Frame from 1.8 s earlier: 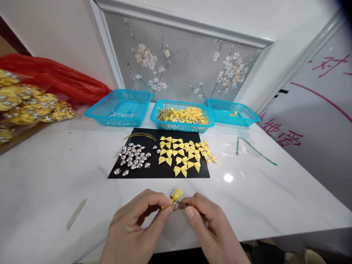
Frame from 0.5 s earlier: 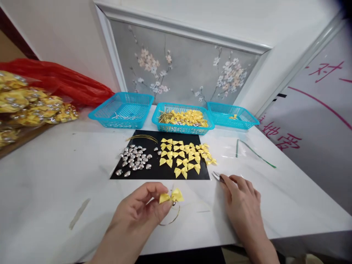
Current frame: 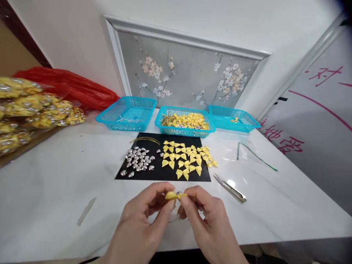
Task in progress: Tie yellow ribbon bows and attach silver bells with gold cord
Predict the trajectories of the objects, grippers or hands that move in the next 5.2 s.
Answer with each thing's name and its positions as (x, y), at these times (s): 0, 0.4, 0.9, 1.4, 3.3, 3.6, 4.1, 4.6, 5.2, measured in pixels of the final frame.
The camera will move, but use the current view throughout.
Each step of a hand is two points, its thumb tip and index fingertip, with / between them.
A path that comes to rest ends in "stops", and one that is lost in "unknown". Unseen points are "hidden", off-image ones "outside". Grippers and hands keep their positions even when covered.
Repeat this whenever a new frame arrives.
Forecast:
yellow bow with silver bell and gold loop: (175, 196) (177, 197) (160, 198) (168, 199) (164, 215) (171, 214) (168, 227) (166, 221) (164, 224)
left hand: (175, 201)/(173, 192) (178, 194)/(179, 202) (164, 205)/(167, 199) (151, 188)/(154, 196) (163, 222)/(157, 212) (162, 219)/(163, 218) (166, 225)/(164, 231) (168, 218)/(167, 218) (165, 219)/(164, 218)
right hand: (183, 196)/(180, 208) (183, 197)/(182, 213) (183, 200)/(172, 190) (183, 199)/(174, 201) (180, 218)/(167, 223) (179, 224)/(174, 217) (182, 221)/(161, 235) (173, 226)/(163, 231) (177, 238)/(171, 248)

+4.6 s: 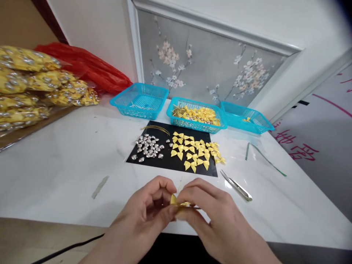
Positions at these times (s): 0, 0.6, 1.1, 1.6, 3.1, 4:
yellow bow with silver bell and gold loop: (178, 203) (177, 206) (182, 205) (180, 203) (175, 198) (168, 192)
left hand: (181, 201)/(178, 201) (178, 201)/(176, 200) (179, 204)/(180, 210) (179, 204)/(176, 218) (171, 195)/(172, 191) (162, 190)/(165, 190)
right hand: (184, 209)/(175, 211) (191, 219)/(185, 227) (197, 203)/(187, 209) (197, 202)/(187, 211) (201, 206)/(195, 189) (197, 193)/(190, 177)

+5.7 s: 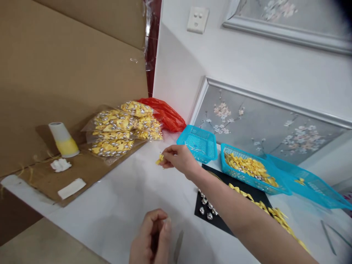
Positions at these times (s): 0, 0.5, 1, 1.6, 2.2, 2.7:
yellow bow with silver bell and gold loop: (161, 159) (170, 157) (182, 158) (197, 160) stops
right hand: (164, 155)/(162, 156) (169, 150)/(169, 152) (193, 150)/(192, 150) (288, 202)/(275, 198) (322, 253)/(299, 231) outside/(290, 240)

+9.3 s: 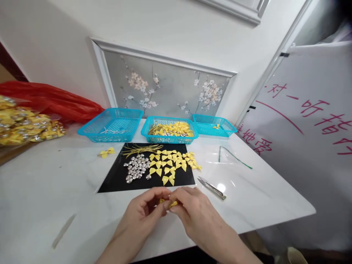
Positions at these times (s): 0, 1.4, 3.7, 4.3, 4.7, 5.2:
yellow ribbon bow: (169, 203) (136, 214) stops
needle with yellow thread: (196, 221) (196, 221) (205, 208) (217, 184) (200, 216) (201, 209)

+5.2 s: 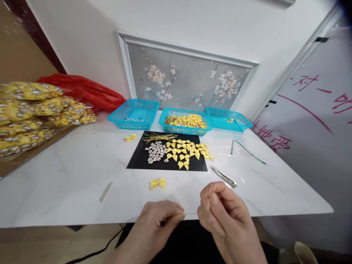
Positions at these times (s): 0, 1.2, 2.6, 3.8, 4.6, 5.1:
yellow ribbon bow: (158, 183) (158, 183) (152, 198) (166, 213) (173, 218) (173, 220)
needle with yellow thread: (211, 191) (223, 185) (162, 199) (179, 206) hidden hidden
left hand: (183, 213)/(188, 229) (162, 207)/(157, 206) (152, 205)/(152, 195) (167, 207)/(165, 215) (170, 212)/(169, 220) (168, 214)/(169, 220)
right hand: (209, 192)/(206, 201) (221, 189)/(217, 195) (172, 209)/(157, 207) (180, 209)/(171, 218) (185, 208)/(177, 201) (184, 211)/(179, 197)

